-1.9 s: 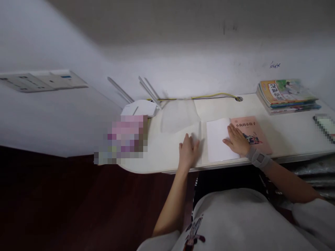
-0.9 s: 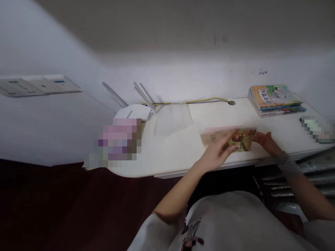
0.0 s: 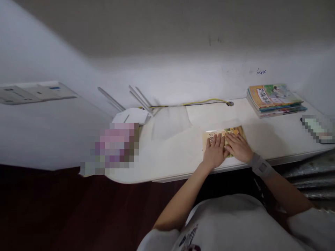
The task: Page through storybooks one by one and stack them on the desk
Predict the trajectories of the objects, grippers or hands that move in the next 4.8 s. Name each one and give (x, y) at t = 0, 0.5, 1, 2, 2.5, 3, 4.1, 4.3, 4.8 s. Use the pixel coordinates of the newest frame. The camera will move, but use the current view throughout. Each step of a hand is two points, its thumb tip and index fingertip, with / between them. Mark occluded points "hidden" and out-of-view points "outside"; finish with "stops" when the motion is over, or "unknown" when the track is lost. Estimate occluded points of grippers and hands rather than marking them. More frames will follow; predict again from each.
left hand: (227, 149)/(222, 138) (205, 133)/(203, 131) (203, 128)/(203, 129) (220, 142)/(217, 131) (209, 137)/(200, 131) (203, 132)/(200, 126) (206, 130)/(202, 137) (206, 133)/(202, 137) (218, 133)/(219, 127)
right hand: (229, 144)/(226, 135) (238, 126)/(239, 127) (237, 124)/(235, 124) (214, 143)/(211, 133) (228, 137)/(228, 128) (230, 133)/(231, 127) (234, 125)/(237, 130) (235, 127)/(239, 128) (218, 143)/(217, 131)

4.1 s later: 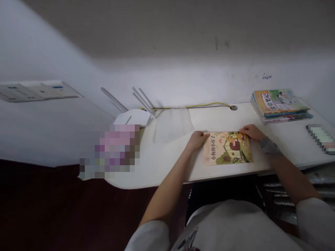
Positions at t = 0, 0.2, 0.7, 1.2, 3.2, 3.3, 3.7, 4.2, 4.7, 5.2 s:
yellow storybook in clear cover: (228, 148) (228, 149) (227, 148) (227, 147) (279, 98) (277, 97) (277, 98) (275, 99) stops
left hand: (210, 134)/(205, 141) (209, 137)/(206, 141) (222, 138)/(223, 131) (221, 141)/(218, 133) (258, 101)/(252, 91) (259, 100)/(254, 90) (261, 102)/(258, 95) (230, 112)/(225, 102) (164, 136)/(154, 137) (165, 136)/(152, 133)
right hand: (239, 130)/(241, 135) (239, 131)/(243, 133) (221, 148)/(221, 135) (234, 143)/(233, 132) unknown

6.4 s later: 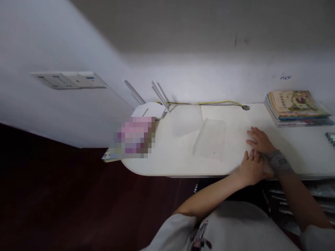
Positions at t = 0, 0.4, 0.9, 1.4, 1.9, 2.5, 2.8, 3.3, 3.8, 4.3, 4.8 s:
pink storybook: (135, 133) (135, 133) (134, 131) (145, 125) (220, 140) (215, 143) (215, 143) (214, 142) (218, 141) (229, 142) (224, 140)
clear plastic book cover: (210, 138) (212, 145) (216, 143) (216, 143) (216, 143) (216, 143) (216, 143) (216, 143) (216, 143) (216, 143) (226, 142)
left hand: (274, 177)/(263, 157) (215, 144)/(209, 134) (156, 132)/(145, 125) (145, 126)/(144, 124) (213, 136)/(214, 128) (204, 140)/(202, 134) (204, 138)/(204, 132) (204, 140)/(193, 127) (220, 155)/(211, 134) (248, 164)/(251, 146) (237, 156)/(247, 148)
right hand: (248, 140)/(247, 131) (252, 142)/(249, 134) (253, 143)/(251, 133) (252, 142)/(249, 133) (251, 142)/(248, 133) (230, 161)/(227, 145) (227, 164)/(225, 150) (228, 163)/(225, 149) (234, 156)/(234, 145) (251, 156)/(250, 145) (257, 155)/(255, 144)

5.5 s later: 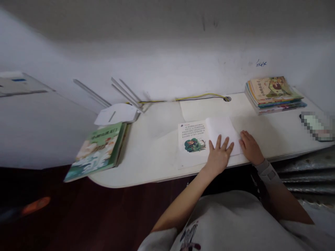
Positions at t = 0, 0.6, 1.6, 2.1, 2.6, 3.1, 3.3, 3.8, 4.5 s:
left hand: (226, 154)/(234, 144) (229, 156)/(236, 148) (232, 131)/(230, 122) (226, 130)/(221, 118) (190, 134)/(185, 126) (191, 135)/(185, 126) (192, 135)/(185, 126) (194, 136)/(188, 126) (195, 136)/(187, 127)
right hand: (240, 141)/(238, 133) (237, 142)/(237, 133) (232, 135)/(233, 127) (233, 135)/(232, 126) (217, 151)/(214, 138) (215, 152)/(212, 140) (217, 151)/(215, 140) (216, 154)/(214, 141) (213, 157)/(215, 139)

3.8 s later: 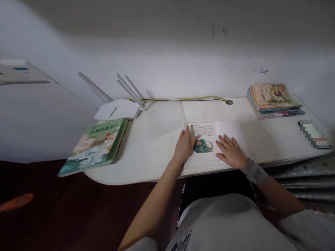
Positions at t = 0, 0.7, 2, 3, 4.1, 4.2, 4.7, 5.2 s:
pink storybook: (215, 144) (215, 143) (221, 142) (220, 142) (229, 138) (227, 140) stops
clear plastic book cover: (214, 144) (214, 144) (218, 143) (218, 142) (195, 142) (192, 142) stops
left hand: (196, 137)/(190, 126) (197, 137)/(190, 127) (198, 137)/(195, 132) (199, 138)/(197, 135) (239, 145)/(234, 132) (234, 146)/(229, 133) (219, 144)/(213, 133) (205, 146)/(199, 136)
right hand: (217, 155)/(215, 143) (213, 158)/(217, 141) (214, 164)/(215, 142) (220, 161)/(219, 141) (254, 137)/(251, 128) (254, 138)/(256, 129) (232, 148)/(232, 135) (227, 145)/(229, 136)

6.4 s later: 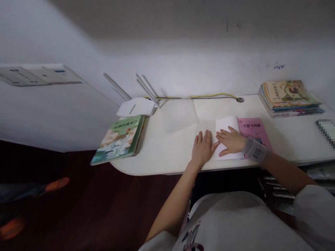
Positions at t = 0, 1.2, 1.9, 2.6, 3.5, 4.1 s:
left hand: (217, 144)/(210, 133) (223, 144)/(218, 133) (225, 145)/(216, 134) (225, 147)/(216, 134) (223, 156)/(226, 143) (222, 162)/(211, 143)
right hand: (218, 155)/(216, 138) (221, 141)/(218, 132) (225, 127)/(228, 122) (225, 124)/(226, 116) (231, 132)/(232, 122) (231, 132)/(230, 123)

